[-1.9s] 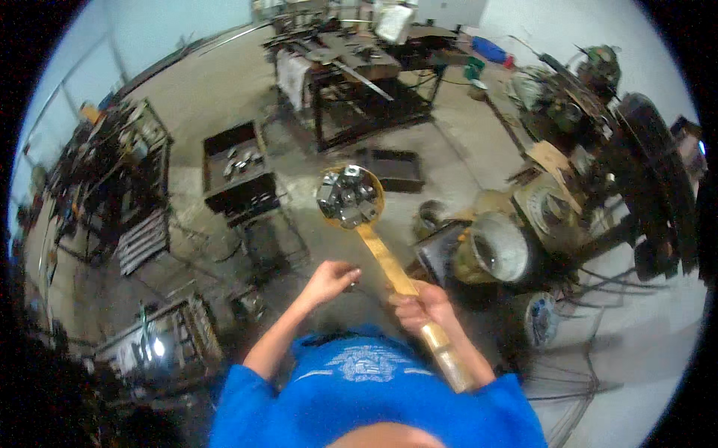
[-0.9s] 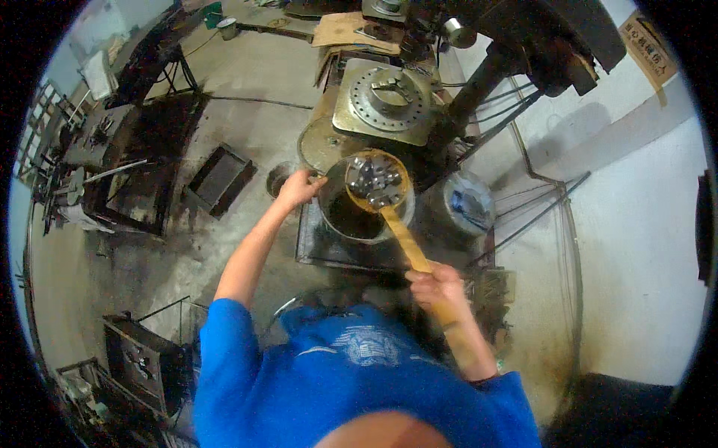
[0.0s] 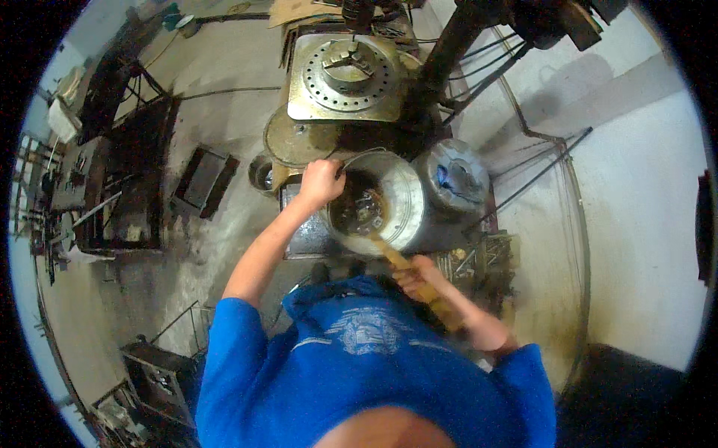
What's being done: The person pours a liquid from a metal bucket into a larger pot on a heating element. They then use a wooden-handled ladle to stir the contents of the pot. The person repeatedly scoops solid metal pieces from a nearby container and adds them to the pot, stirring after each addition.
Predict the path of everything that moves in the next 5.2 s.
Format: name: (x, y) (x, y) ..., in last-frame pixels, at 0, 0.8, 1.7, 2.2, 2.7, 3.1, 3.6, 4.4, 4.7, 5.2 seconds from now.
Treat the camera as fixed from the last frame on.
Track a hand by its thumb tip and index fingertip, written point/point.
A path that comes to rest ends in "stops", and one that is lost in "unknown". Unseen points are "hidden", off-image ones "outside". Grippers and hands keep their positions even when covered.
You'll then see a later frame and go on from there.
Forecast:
wooden-handled strainer ladle with metal pieces: (376, 236) (379, 238) (378, 231) (373, 233) (371, 239) (390, 229) (367, 247) (358, 241) (361, 242) (384, 226)
metal bucket: (376, 203) (374, 216) (370, 213) (365, 208) (373, 216) (373, 218) (370, 221) (366, 212) stops
left hand: (343, 175)/(338, 170) (339, 189)/(337, 181) (333, 185)/(333, 177) (322, 186)/(321, 177) (340, 189)/(338, 179) (339, 193)/(337, 185) (335, 192)/(336, 180) (327, 187)/(325, 182) (325, 188)/(323, 184) (327, 195)/(326, 181)
right hand: (405, 262)/(389, 265) (406, 274)/(409, 282) (400, 278)/(395, 275) (395, 269)/(388, 271) (421, 258)/(411, 265) (414, 265)/(417, 268) (407, 272)/(396, 274) (390, 279)/(382, 279) (390, 271)/(385, 273) (408, 267)/(412, 270)

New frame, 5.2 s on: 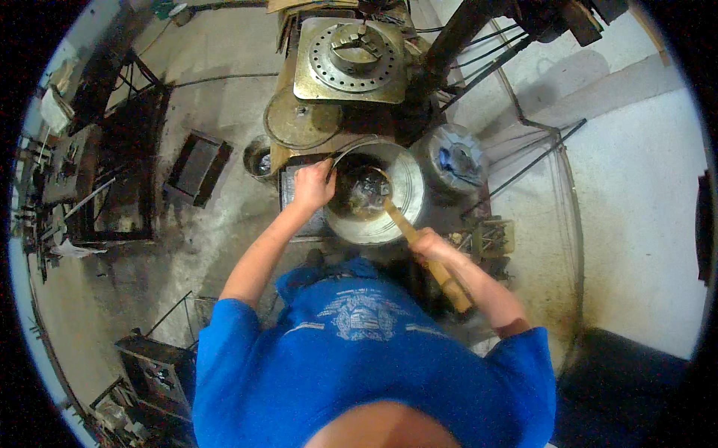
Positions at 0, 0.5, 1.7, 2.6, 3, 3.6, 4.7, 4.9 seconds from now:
wooden-handled strainer ladle with metal pieces: (388, 205) (375, 223) (375, 212) stops
metal bucket: (374, 193) (369, 195) (350, 170) stops
left hand: (333, 173)/(331, 160) (330, 170)/(330, 160) (305, 155)/(301, 151) stops
right hand: (412, 246)/(416, 248) (416, 240)/(405, 243) (423, 280)/(413, 271) (430, 284)/(418, 275) (431, 283)/(416, 276) stops

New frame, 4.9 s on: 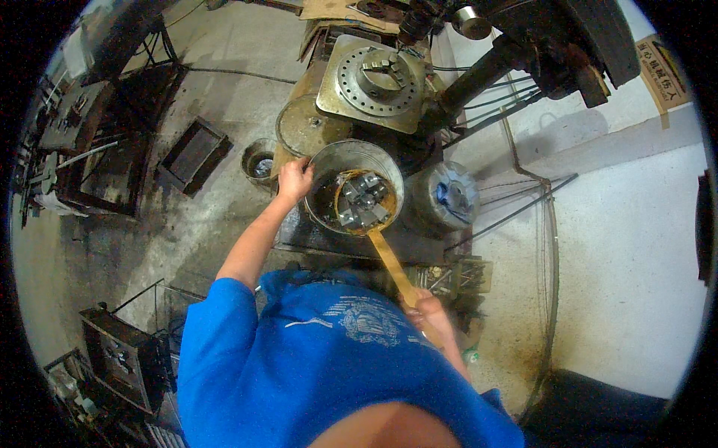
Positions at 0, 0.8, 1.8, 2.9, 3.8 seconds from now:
wooden-handled strainer ladle with metal pieces: (374, 233) (374, 232) (381, 217) (399, 201) (400, 208)
left hand: (312, 165)/(309, 162) (314, 165)/(312, 161) (280, 180)/(279, 171) (422, 242)/(438, 255) (460, 251)/(469, 251)
right hand: (421, 304)/(403, 296) (420, 304)/(407, 296) (433, 283)/(420, 277) (475, 305)/(452, 289) (463, 308)/(444, 295)

